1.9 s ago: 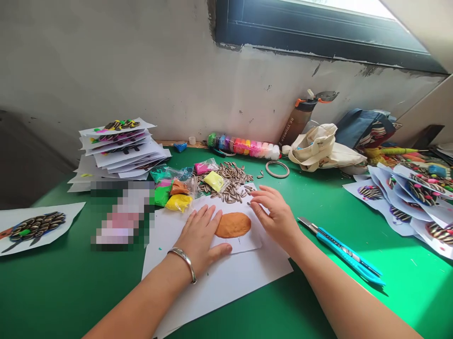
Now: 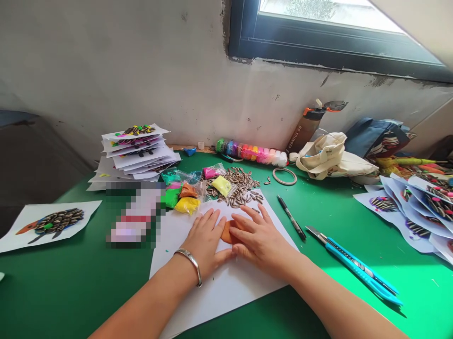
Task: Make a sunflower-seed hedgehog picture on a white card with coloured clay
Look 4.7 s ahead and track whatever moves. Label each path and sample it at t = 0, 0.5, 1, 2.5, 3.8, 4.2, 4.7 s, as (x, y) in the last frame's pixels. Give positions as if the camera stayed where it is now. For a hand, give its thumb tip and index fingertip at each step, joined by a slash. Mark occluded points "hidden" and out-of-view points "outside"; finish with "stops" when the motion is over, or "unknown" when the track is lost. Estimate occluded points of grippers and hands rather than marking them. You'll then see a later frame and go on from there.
small bag of orange clay: (188, 191) (188, 191) (188, 191) (188, 191) (188, 191) (207, 187) hidden
right hand: (236, 247)/(229, 235) (252, 251)/(232, 238) (242, 269)/(223, 250) (226, 194)/(225, 190) (200, 187)/(202, 194) (219, 181)/(217, 188) (201, 203)/(189, 197)

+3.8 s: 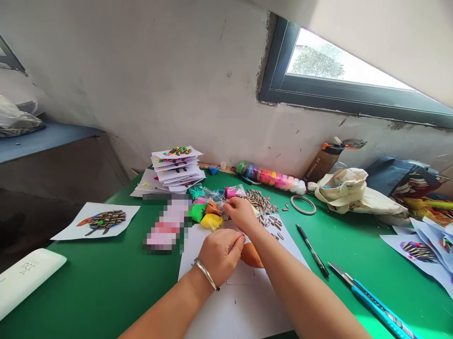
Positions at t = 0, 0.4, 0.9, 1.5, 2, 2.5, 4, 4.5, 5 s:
small bag of black clay: (217, 198) (217, 198) (217, 198) (235, 198) (244, 251) stops
small bag of orange clay: (213, 208) (233, 205) hidden hidden (239, 202) stops
left hand: (242, 237)/(248, 243) (238, 233)/(243, 236) (247, 242)/(250, 255) (230, 225)/(232, 211) (259, 247)/(253, 249) (255, 240)/(251, 250) (257, 242)/(254, 246) (257, 244)/(254, 245) (258, 247)/(255, 248)
right hand: (227, 204)/(227, 211) (246, 201)/(243, 207) (226, 219)/(216, 211) (245, 196)/(241, 202) (262, 238)/(263, 242) (261, 249)/(258, 249) (253, 261)/(252, 259) (258, 262)/(265, 262) (261, 258)/(262, 263)

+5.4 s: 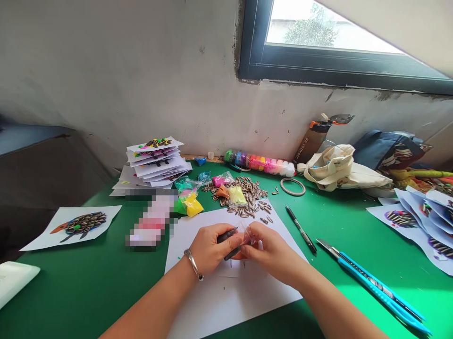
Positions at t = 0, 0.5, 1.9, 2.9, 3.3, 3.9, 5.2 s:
small bag of black clay: (232, 244) (236, 251) (218, 224) (228, 240) (229, 242) (230, 243) (232, 237)
left hand: (243, 236)/(241, 239) (246, 248)/(248, 249) (220, 210)/(218, 216) (236, 227)/(236, 233) (237, 228)/(236, 234) (238, 230)/(237, 232) (234, 225)/(236, 222)
right hand: (245, 246)/(250, 248) (259, 255)/(257, 262) (270, 210)/(263, 222) (249, 241)/(244, 232) (248, 245)/(242, 244) (249, 241)/(257, 244) (258, 222)/(254, 219)

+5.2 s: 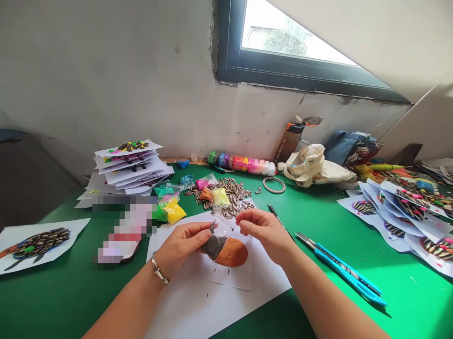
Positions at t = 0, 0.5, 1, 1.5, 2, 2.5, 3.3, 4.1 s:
left hand: (214, 231)/(218, 226) (214, 230)/(218, 229) (214, 230)/(219, 231) (218, 233)/(221, 233) (217, 230)/(220, 231) (216, 230)/(221, 232) (213, 226)/(217, 230) (208, 222)/(212, 225)
right hand: (240, 224)/(236, 221) (232, 247)/(227, 237) (232, 254)/(233, 254) (238, 249)/(240, 251) (230, 243)/(242, 248) (230, 244)/(243, 246) (240, 227)/(232, 233) (246, 216)/(241, 218)

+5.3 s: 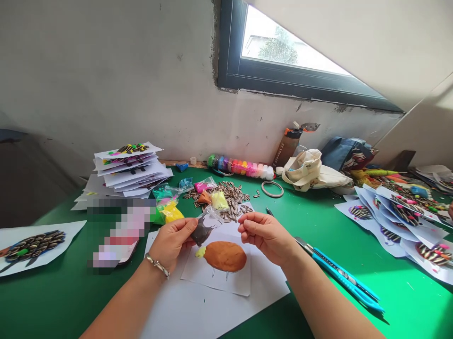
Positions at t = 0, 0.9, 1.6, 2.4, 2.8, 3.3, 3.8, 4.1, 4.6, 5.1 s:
white card with orange clay hedgehog: (223, 259) (223, 259) (226, 257) (221, 250) (221, 248) (217, 253) stops
right hand: (245, 222)/(241, 222) (236, 227)/(237, 234) (236, 222)/(238, 230) (225, 236)/(229, 241) (236, 222)/(235, 232) (235, 230)/(233, 226) (236, 228)/(236, 227) (237, 222)/(232, 224) (234, 224)/(235, 236) (211, 249)/(207, 256)

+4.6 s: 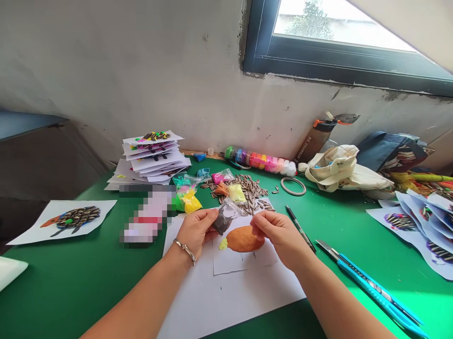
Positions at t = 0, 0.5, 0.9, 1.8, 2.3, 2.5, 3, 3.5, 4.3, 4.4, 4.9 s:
small bag of black clay: (224, 219) (224, 221) (223, 220) (223, 220) (224, 220) (224, 220) (224, 220) (231, 227) (231, 234) (233, 235) (229, 231)
left hand: (223, 209)/(223, 213) (223, 209)/(223, 214) (222, 210)/(222, 215) (221, 210)/(223, 215) (222, 210)/(223, 215) (222, 209)/(223, 215) (223, 209)/(223, 214) (229, 214)/(231, 220) (231, 219)/(234, 227) (234, 224)/(234, 226) (232, 222)/(231, 221)
right hand: (255, 217)/(255, 228) (229, 238)/(224, 244) (224, 244)/(221, 248) (235, 247)/(224, 246) (236, 246)/(225, 247) (237, 247)/(224, 248) (268, 205)/(262, 207) (253, 219)/(247, 217) (250, 224)/(249, 227) (251, 224)/(250, 226) (250, 222)/(244, 219)

